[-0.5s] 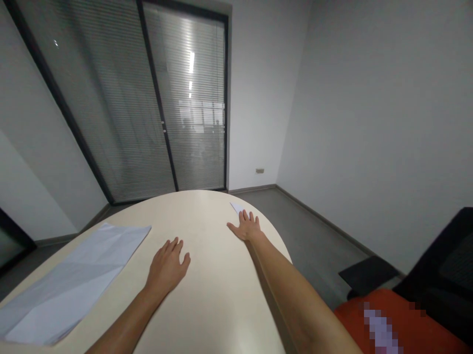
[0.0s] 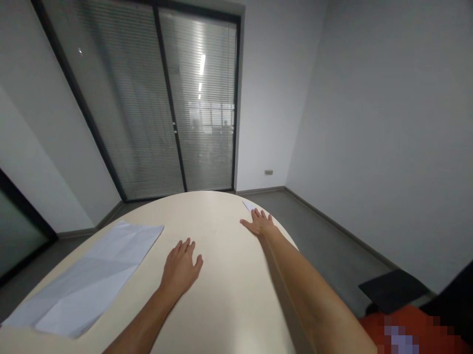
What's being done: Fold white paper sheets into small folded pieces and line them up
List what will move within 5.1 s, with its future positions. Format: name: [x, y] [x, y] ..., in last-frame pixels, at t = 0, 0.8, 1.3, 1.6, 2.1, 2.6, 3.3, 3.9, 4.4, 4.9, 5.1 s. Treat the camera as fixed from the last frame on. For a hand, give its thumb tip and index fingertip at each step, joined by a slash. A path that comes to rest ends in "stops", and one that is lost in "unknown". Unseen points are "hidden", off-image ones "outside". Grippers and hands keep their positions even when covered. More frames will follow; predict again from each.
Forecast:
creased white paper sheet: [95, 274] [87, 280] [88, 276] [90, 276] [90, 275] [89, 271] [188, 269] [210, 268] stops
left hand: [197, 255]/[193, 243] [147, 252]/[138, 239] [137, 249]/[138, 250] [130, 251]/[132, 250] [136, 246]/[134, 254] [140, 240]/[144, 237] [204, 273]/[214, 270] [198, 270]/[199, 250] [201, 268]/[193, 250] [201, 266]/[192, 248] [195, 264]/[186, 247]
right hand: [241, 220]/[253, 209] [206, 242]/[205, 235] [209, 245]/[207, 237] [211, 246]/[209, 239] [211, 246]/[209, 239] [211, 246]/[209, 239] [205, 244]/[203, 239] [192, 253]/[193, 244] [222, 239]/[230, 226] [207, 246]/[215, 233] [218, 240]/[228, 227]

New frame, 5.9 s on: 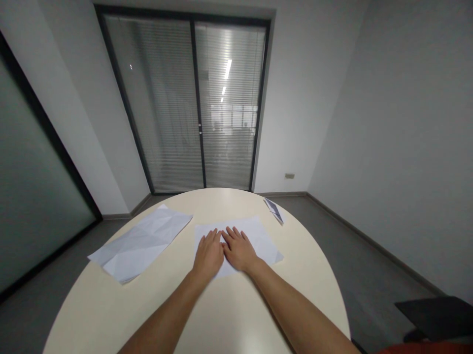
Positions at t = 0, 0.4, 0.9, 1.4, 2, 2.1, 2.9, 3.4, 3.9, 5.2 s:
creased white paper sheet: [235, 246] [234, 247] [225, 247] [230, 249] [224, 238] [225, 237] [224, 234] [226, 233] [226, 232] [228, 227]
left hand: [218, 244]/[220, 233] [220, 246]/[213, 233] [219, 247]/[209, 242] [224, 253]/[226, 239] [216, 246]/[217, 234] [218, 248]/[218, 235] [219, 247]/[220, 235] [221, 251]/[222, 236] [220, 248]/[220, 236] [218, 246]/[219, 249]
right hand: [224, 244]/[222, 231] [250, 230]/[256, 221] [229, 240]/[237, 228] [246, 230]/[253, 220] [225, 245]/[229, 231] [230, 241]/[233, 228] [225, 243]/[227, 229] [233, 241]/[236, 227] [232, 269]/[225, 244] [249, 246]/[248, 250]

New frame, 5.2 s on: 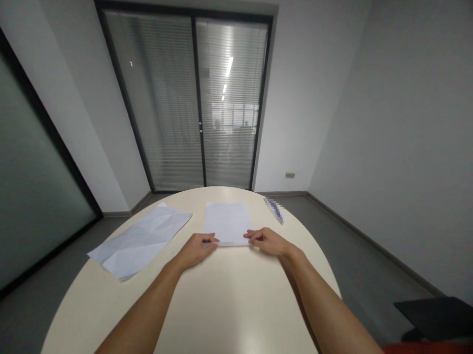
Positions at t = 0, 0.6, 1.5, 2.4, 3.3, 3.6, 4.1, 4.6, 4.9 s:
creased white paper sheet: [228, 225] [229, 225] [229, 224] [230, 221] [229, 221] [227, 222] [229, 232] [236, 242] [233, 244]
left hand: [218, 244]/[218, 247] [212, 233]/[212, 236] [210, 230]/[206, 225] [213, 233]/[210, 230] [208, 228]/[205, 226] [205, 228]/[200, 219] [211, 238]/[209, 222] [222, 252]/[227, 237] [220, 250]/[226, 238]
right hand: [249, 244]/[248, 248] [250, 235]/[249, 233] [252, 229]/[259, 234] [254, 224]/[256, 227] [252, 226]/[253, 222] [253, 226]/[253, 219] [254, 231]/[250, 225] [227, 247]/[221, 233] [242, 236]/[245, 224]

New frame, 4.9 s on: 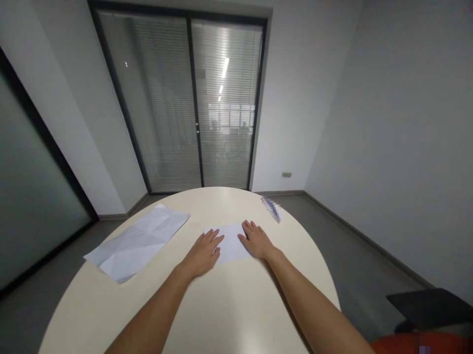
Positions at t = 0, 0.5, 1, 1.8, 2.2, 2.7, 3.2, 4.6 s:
creased white paper sheet: [231, 243] [225, 248] [229, 248] [230, 239] [221, 234] [220, 231] [219, 226] [232, 244]
left hand: [218, 249]/[224, 237] [213, 240]/[217, 236] [225, 249]/[226, 236] [232, 258]/[234, 243] [226, 251]/[226, 237] [223, 244]/[225, 242] [215, 236]/[217, 238] [216, 236]/[220, 224]
right hand: [239, 235]/[242, 224] [228, 246]/[228, 231] [232, 243]/[232, 229] [241, 236]/[242, 224] [231, 252]/[228, 234] [236, 250]/[231, 240] [240, 236]/[239, 240] [243, 227]/[241, 224]

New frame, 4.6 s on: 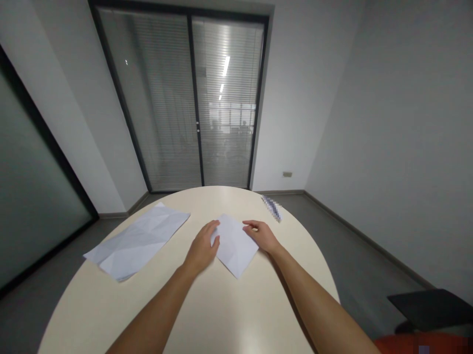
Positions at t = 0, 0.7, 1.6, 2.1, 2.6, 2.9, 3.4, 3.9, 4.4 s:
creased white paper sheet: [233, 244] [225, 244] [229, 246] [221, 243] [230, 243] [223, 242] [224, 240] stops
left hand: [216, 236]/[220, 224] [220, 244]/[221, 234] [219, 244]/[220, 233] [210, 238]/[210, 228] [224, 247]/[224, 235] [213, 239]/[218, 231] [225, 249]/[224, 235] [219, 243]/[218, 233] [222, 245]/[218, 233]
right hand: [244, 227]/[242, 224] [228, 247]/[228, 231] [236, 237]/[241, 224] [228, 247]/[232, 229] [237, 240]/[236, 228] [235, 243]/[229, 235] [238, 240]/[232, 234] [233, 261]/[228, 242] [234, 262]/[228, 248]

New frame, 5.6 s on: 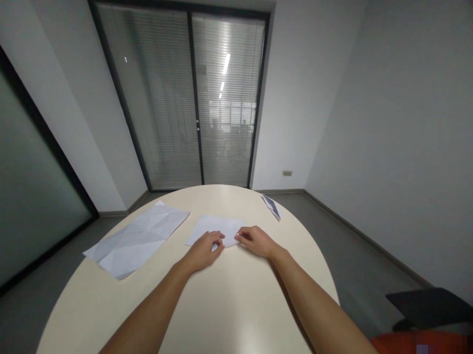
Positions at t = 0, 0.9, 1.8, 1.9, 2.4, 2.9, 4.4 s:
creased white paper sheet: [217, 230] [218, 228] [217, 228] [217, 228] [218, 228] [222, 234] [224, 238]
left hand: [222, 245]/[223, 248] [220, 241]/[220, 245] [216, 242]/[218, 245] [217, 242]/[221, 240] [219, 242]/[226, 235] [224, 251]/[229, 241] [222, 247]/[229, 240]
right hand: [237, 238]/[238, 242] [238, 232]/[235, 228] [238, 231]/[234, 228] [238, 231]/[233, 228] [229, 240]/[224, 233] [236, 238]/[236, 225] [232, 252]/[233, 229]

